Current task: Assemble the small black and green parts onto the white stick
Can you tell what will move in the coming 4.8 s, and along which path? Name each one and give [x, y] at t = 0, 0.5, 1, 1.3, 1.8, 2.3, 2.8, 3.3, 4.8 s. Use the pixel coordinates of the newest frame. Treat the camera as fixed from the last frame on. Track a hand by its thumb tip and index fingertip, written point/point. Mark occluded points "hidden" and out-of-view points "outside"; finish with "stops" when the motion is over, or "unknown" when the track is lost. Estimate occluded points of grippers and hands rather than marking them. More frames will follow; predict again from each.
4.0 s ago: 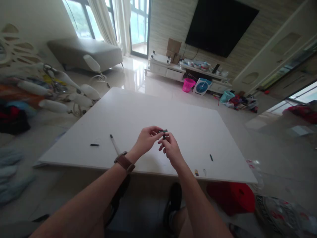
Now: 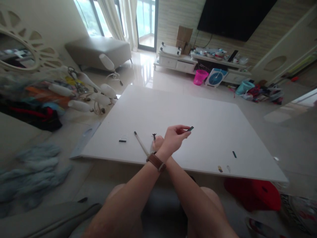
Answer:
green razor cartridge: [191, 129] [192, 130] [182, 123] [183, 129] [197, 136] [194, 137] [198, 142] [200, 138] [193, 135]
white toothbrush: [141, 143] [138, 141] [172, 137] [199, 135] [205, 141] [217, 138] [213, 135] [215, 136] [204, 139]
left hand: [191, 132]/[191, 130] [195, 134]/[193, 132] [189, 125]/[184, 120] [190, 133]/[186, 127] [200, 140]/[197, 139] [197, 140]/[195, 139] [198, 143]/[199, 142] [202, 139]/[198, 136] [196, 134]/[194, 133]

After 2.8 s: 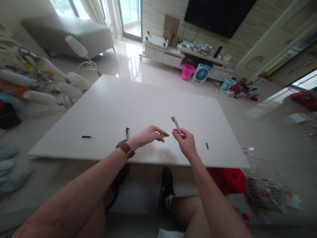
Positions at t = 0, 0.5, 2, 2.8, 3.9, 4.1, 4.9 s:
green razor cartridge: [166, 136] [167, 131] [161, 129] [158, 125] [158, 126] [158, 125] [160, 129]
white toothbrush: [178, 128] [180, 129] [169, 133] [168, 134] [165, 135] [169, 133] [168, 133]
left hand: [165, 137]/[167, 136] [168, 132]/[167, 129] [163, 128]/[162, 127] [161, 124]/[159, 124] [160, 125]/[160, 125] [160, 125]/[159, 124] [163, 128]/[163, 127]
right hand: [174, 132]/[173, 133] [170, 131]/[172, 134] [171, 134]/[172, 140] [170, 135]/[170, 141] [168, 136]/[169, 142] [171, 135]/[170, 139] [171, 135]/[171, 139]

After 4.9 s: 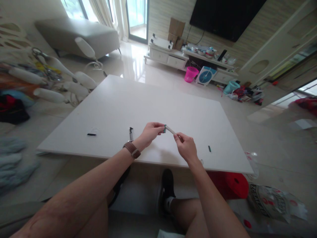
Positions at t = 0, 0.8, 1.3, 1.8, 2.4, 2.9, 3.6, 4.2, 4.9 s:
green razor cartridge: [164, 129] [166, 130] [162, 127] [167, 131] [170, 132] [167, 129] [164, 126] [166, 130] [170, 133]
left hand: [167, 128]/[167, 128] [167, 129]/[168, 129] [164, 126]/[164, 126] [167, 131]/[168, 130] [171, 132]/[170, 129] [169, 129]/[169, 128] [166, 125]/[166, 125] [167, 128]/[169, 128] [171, 133]/[171, 130]
right hand: [175, 135]/[174, 140] [177, 134]/[176, 138] [173, 137]/[173, 143] [178, 133]/[177, 137] [170, 136]/[172, 134] [177, 132]/[174, 137] [173, 136]/[174, 143] [175, 135]/[177, 143] [171, 137]/[172, 134]

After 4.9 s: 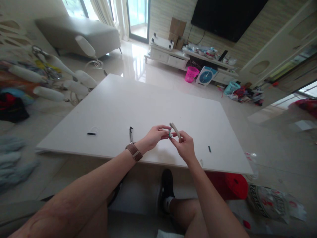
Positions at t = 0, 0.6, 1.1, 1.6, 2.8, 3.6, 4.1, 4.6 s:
green razor cartridge: [170, 134] [174, 134] [175, 133] [174, 134] hidden [208, 150] stops
white toothbrush: [178, 134] [184, 131] [190, 130] [187, 130] [206, 151] [211, 148] [206, 148] [205, 148]
right hand: [171, 138]/[172, 134] [176, 132]/[176, 134] [180, 132]/[180, 131] [179, 132]/[178, 131] [207, 152]/[207, 155] [207, 153]/[207, 151] stops

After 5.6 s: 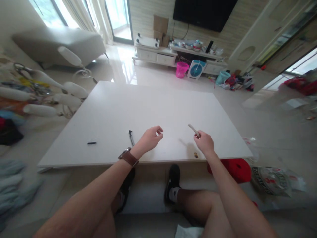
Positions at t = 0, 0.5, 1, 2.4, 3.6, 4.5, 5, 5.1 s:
white toothbrush: [196, 132] [160, 133] [168, 136] hidden hidden hidden hidden hidden
black razor cartridge: [92, 143] hidden hidden [155, 126] [152, 130] [157, 128] [161, 127] [161, 128]
left hand: [162, 134]/[163, 133] [114, 137]/[113, 137] [98, 143]/[94, 136] [156, 123]/[152, 119] [153, 125]/[156, 125] [121, 125]/[119, 123] unknown
right hand: [196, 137]/[195, 137] [164, 135]/[162, 135] [169, 136]/[169, 136] [155, 130]/[153, 127] [152, 134]/[150, 138] [159, 129]/[158, 128] [161, 128]/[160, 129] [161, 128]/[161, 129]

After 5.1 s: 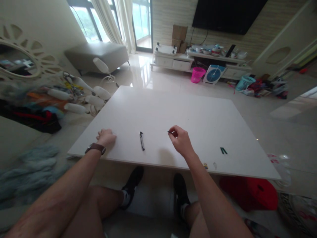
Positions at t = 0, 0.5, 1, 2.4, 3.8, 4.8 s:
black and silver razor handle: [142, 141] [144, 140] [153, 135] [140, 131] [138, 130] [138, 127]
black razor cartridge: [170, 133] [171, 132] [171, 130] [161, 133] [163, 133] [163, 128]
left hand: [115, 137]/[112, 135] [147, 139]/[141, 143] [157, 139]/[155, 139] [159, 134]/[158, 136] [157, 132]/[160, 132] [157, 131]/[158, 138]
right hand: [170, 133]/[169, 134] [170, 132]/[169, 133] [170, 129]/[169, 127] [162, 133]/[162, 132] [161, 134]/[162, 132] [164, 129]/[166, 127]

